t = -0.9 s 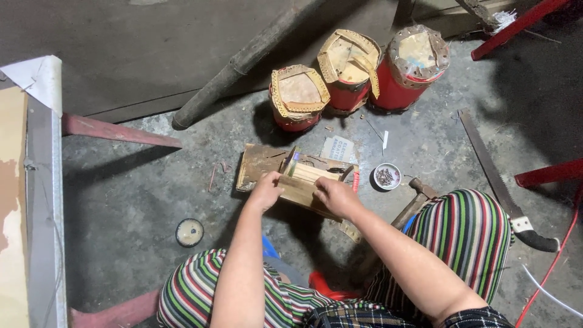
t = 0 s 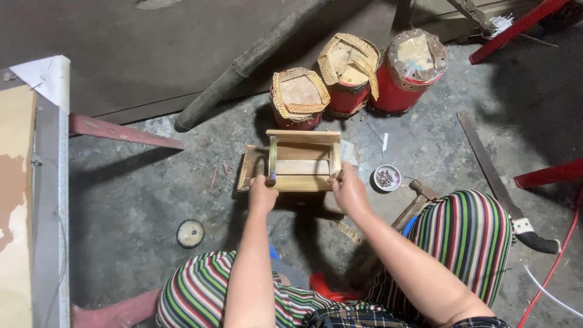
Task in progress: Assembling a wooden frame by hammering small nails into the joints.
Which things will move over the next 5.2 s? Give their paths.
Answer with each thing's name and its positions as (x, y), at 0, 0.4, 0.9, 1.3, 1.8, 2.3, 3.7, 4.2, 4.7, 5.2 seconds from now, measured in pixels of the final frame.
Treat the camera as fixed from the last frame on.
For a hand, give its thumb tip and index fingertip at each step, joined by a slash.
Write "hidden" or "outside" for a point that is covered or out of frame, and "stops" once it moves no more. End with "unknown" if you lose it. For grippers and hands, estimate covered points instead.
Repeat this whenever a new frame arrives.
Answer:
wooden frame with curved handles: (303, 162) (293, 170) (305, 178) (302, 173) (311, 169) stops
left hand: (272, 193)/(268, 185) (281, 199)/(275, 193) (279, 200)/(279, 200) (291, 200)/(280, 194) (296, 201)/(288, 199) (286, 201)/(281, 191) (293, 200)/(283, 192) (293, 201)/(283, 192) (294, 202)/(282, 194) (312, 210)/(298, 206)
right hand: (331, 182)/(339, 166) (332, 186)/(333, 183) (333, 193)/(337, 188) (334, 179)/(334, 175) (312, 203)/(310, 199) (297, 204)/(298, 200) (294, 207)/(299, 201) (298, 204)/(293, 203) (325, 195)/(327, 192) (328, 190)/(330, 183)

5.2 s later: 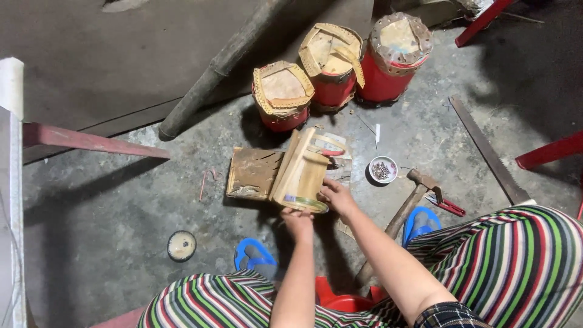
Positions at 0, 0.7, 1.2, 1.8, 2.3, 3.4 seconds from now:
wooden frame with curved handles: (305, 170) (277, 177) (286, 171) (287, 168) stops
wooden-handled hammer: (398, 221) (398, 221) (398, 221) (398, 221) (394, 229) (382, 253)
left hand: (307, 210)/(293, 208) (313, 197)/(310, 198) (313, 216)/(297, 217) (303, 208)/(289, 205) stops
right hand: (321, 187)/(323, 180) (312, 198)/(310, 184) (323, 184)/(321, 180) (351, 181)/(347, 165) (398, 211)/(416, 213) (355, 235)/(358, 218)

